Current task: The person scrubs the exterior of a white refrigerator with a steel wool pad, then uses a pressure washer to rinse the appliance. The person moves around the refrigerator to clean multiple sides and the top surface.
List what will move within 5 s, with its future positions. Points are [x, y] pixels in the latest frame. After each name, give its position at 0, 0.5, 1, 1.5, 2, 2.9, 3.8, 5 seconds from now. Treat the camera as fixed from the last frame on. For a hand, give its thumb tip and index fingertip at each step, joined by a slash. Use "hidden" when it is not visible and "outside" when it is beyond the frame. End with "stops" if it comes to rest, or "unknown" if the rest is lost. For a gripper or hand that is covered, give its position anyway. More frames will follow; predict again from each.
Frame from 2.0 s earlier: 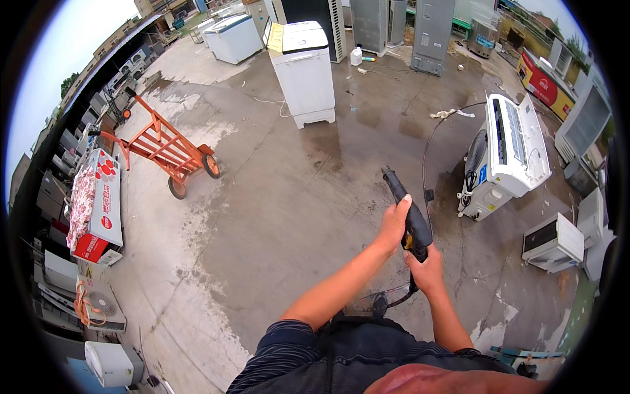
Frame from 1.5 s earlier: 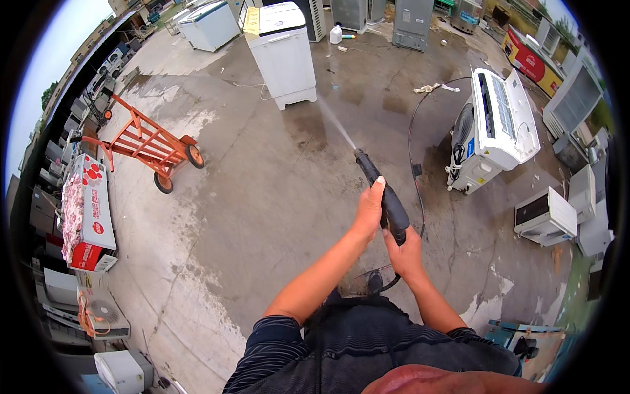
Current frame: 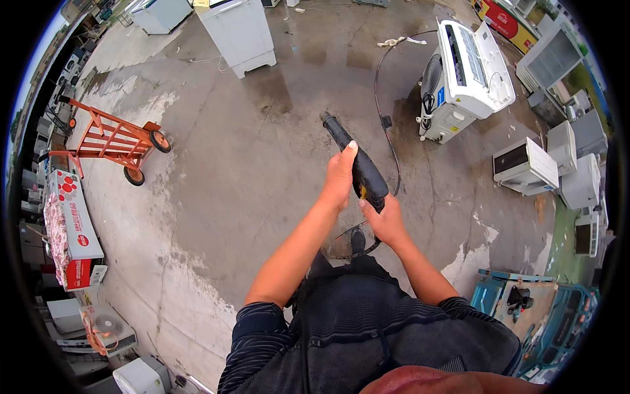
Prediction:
black pressure washer spray gun: [360, 165] [362, 164] [371, 162] [357, 154] [351, 151] [342, 126] [332, 124] [317, 112]
black pressure washer hose: [372, 246] [367, 249] [362, 249] [358, 246] [359, 247] [343, 237] [340, 239] [332, 230]
left hand: [352, 144]/[359, 157] [353, 144]/[363, 153] [355, 138]/[366, 151] [339, 127]/[352, 139] [310, 141]/[322, 146] [282, 315]/[286, 316] [272, 296]/[275, 298] [271, 297]/[275, 298]
right hand: [363, 201]/[367, 193] [363, 201]/[367, 197] [369, 199]/[369, 196] [362, 199]/[363, 185] [355, 192]/[358, 191] [344, 169]/[344, 165] [337, 167]/[341, 168] [324, 151]/[328, 155]

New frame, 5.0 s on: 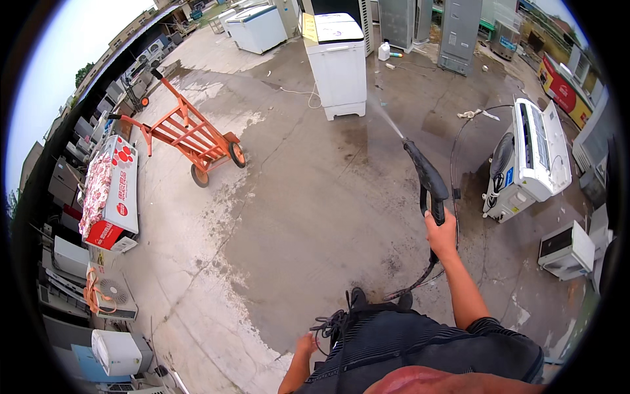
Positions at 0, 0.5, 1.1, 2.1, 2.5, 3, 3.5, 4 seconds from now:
black pressure washer spray gun: [429, 177] [411, 159] [406, 120] [354, 68] [334, 78] [316, 76] [304, 78] [305, 84]
black pressure washer hose: [415, 284] [418, 277] [430, 257] [399, 161] [373, 141] [338, 125] [317, 118] [309, 116]
left hand: [312, 334]/[314, 335] [307, 330]/[311, 332] [293, 337]/[296, 338] [269, 276]/[273, 278] [278, 271]/[282, 274] [246, 226]/[249, 228] [230, 217]/[233, 221] [230, 205]/[231, 210]
right hand: [427, 214]/[429, 218] [419, 193]/[424, 197] [422, 149]/[425, 141] [367, 82]/[373, 81] [344, 90]/[348, 87] [323, 86]/[328, 86] [310, 85]/[314, 85] [307, 92]/[312, 92]

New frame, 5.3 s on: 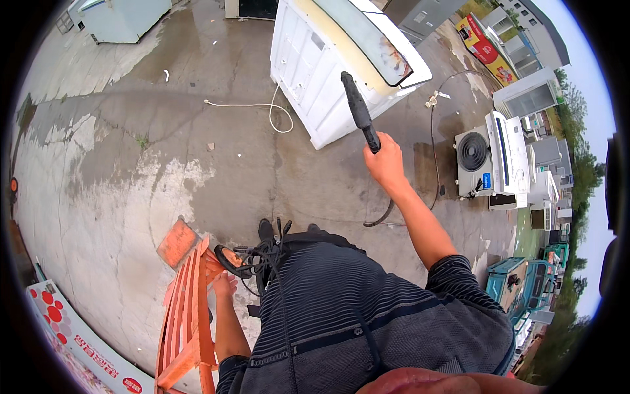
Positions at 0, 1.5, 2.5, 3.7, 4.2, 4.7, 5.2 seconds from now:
black pressure washer spray gun: [358, 109] [309, 77] [284, 94] [258, 105] [254, 81] [255, 48] [282, 46]
black pressure washer hose: [384, 216] [351, 190] [331, 180] [350, 127] [316, 123] [297, 109] [291, 113]
left hand: [224, 270]/[227, 271] [221, 272]/[226, 273] [213, 282]/[218, 285] [132, 243]/[135, 246] [119, 198]/[122, 202] [123, 189]/[126, 193] [130, 206]/[132, 209]
right hand: [369, 145]/[373, 138] [321, 104]/[328, 103] [293, 111]/[299, 109] [260, 114]/[264, 115] [247, 104]/[258, 102] [248, 70]/[257, 70] [260, 67]/[270, 69]

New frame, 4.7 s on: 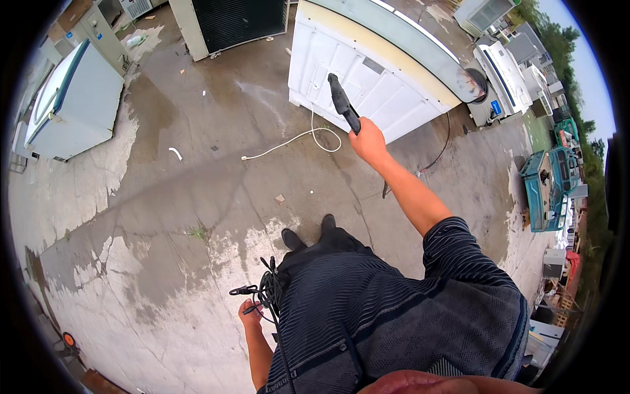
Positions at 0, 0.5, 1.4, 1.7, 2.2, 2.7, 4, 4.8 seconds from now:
black pressure washer spray gun: [343, 101] [387, 98] [367, 133] [408, 160] [337, 155] [310, 147] [467, 164] [491, 139]
black pressure washer hose: [435, 160] [438, 166] [428, 172] [415, 178] [416, 182] [416, 177] [445, 216] [477, 194]
left hand: [248, 299]/[251, 299] [262, 306]/[266, 306] [249, 302]/[247, 302] [246, 297]/[248, 297] [248, 309]/[248, 308] [254, 312]/[256, 316] [298, 268]/[292, 268] [348, 221]/[343, 223]
right hand: [354, 130]/[359, 126] [376, 127]/[383, 124] [374, 166]/[380, 162] [395, 183]/[400, 184] [348, 181]/[355, 176] [327, 172]/[333, 164] [473, 188]/[473, 184] [495, 163]/[494, 158]

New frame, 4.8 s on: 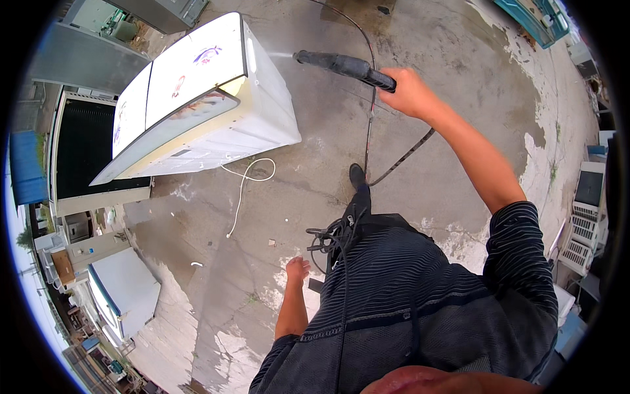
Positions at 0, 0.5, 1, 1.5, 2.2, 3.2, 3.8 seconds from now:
black pressure washer spray gun: [346, 67] [318, 100] [343, 59] [363, 52] [333, 44] outside outside
black pressure washer hose: [379, 180] [386, 160] [404, 139] [373, 162] [380, 139] [376, 46] [347, 27]
left hand: [301, 256]/[303, 256] [319, 211]/[320, 212] [379, 243]/[382, 241] [377, 170]/[386, 164] [393, 134]/[398, 125] [376, 43]/[378, 37] [338, 13]/[343, 10]
right hand: [385, 95]/[380, 85] [350, 100]/[348, 97] [357, 73]/[360, 75] [358, 61]/[364, 69] [336, 50]/[343, 55] outside outside

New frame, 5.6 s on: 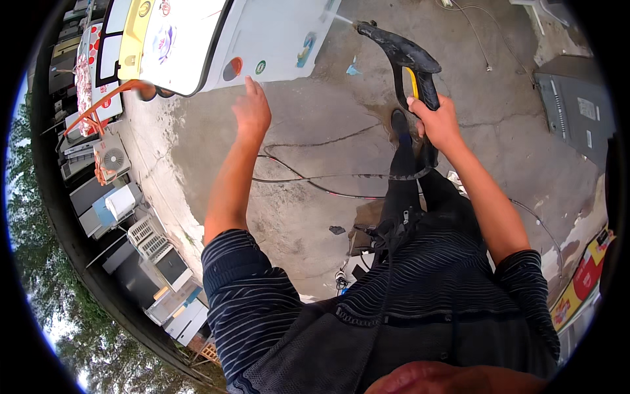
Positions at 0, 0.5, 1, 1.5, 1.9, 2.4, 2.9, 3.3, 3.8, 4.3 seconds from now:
black pressure washer spray gun: [408, 59] [388, 34] [369, 58] [402, 37] [407, 51] [411, 44] [403, 80] [402, 85] [368, 107] [373, 96]
black pressure washer hose: [310, 180] [295, 152] [298, 160] [297, 158] [309, 169] [338, 186] [327, 194] [318, 205] [315, 209] [313, 202]
left hand: [260, 105]/[254, 85] [253, 106]/[250, 86] [254, 100]/[241, 89] [255, 90]/[247, 78] [343, 216]/[338, 214] [390, 245]/[389, 243] [417, 262]/[415, 256] [404, 245]/[406, 243] [407, 247]/[409, 248] [419, 258]/[421, 256]
right hand: [407, 97]/[413, 105] [388, 72]/[391, 78] [378, 96]/[382, 101] [400, 79]/[402, 84] [418, 96]/[419, 99] [431, 80]/[436, 81] [430, 104]/[436, 101] [420, 116]/[426, 113] [394, 125]/[399, 119] [396, 116]/[402, 109]

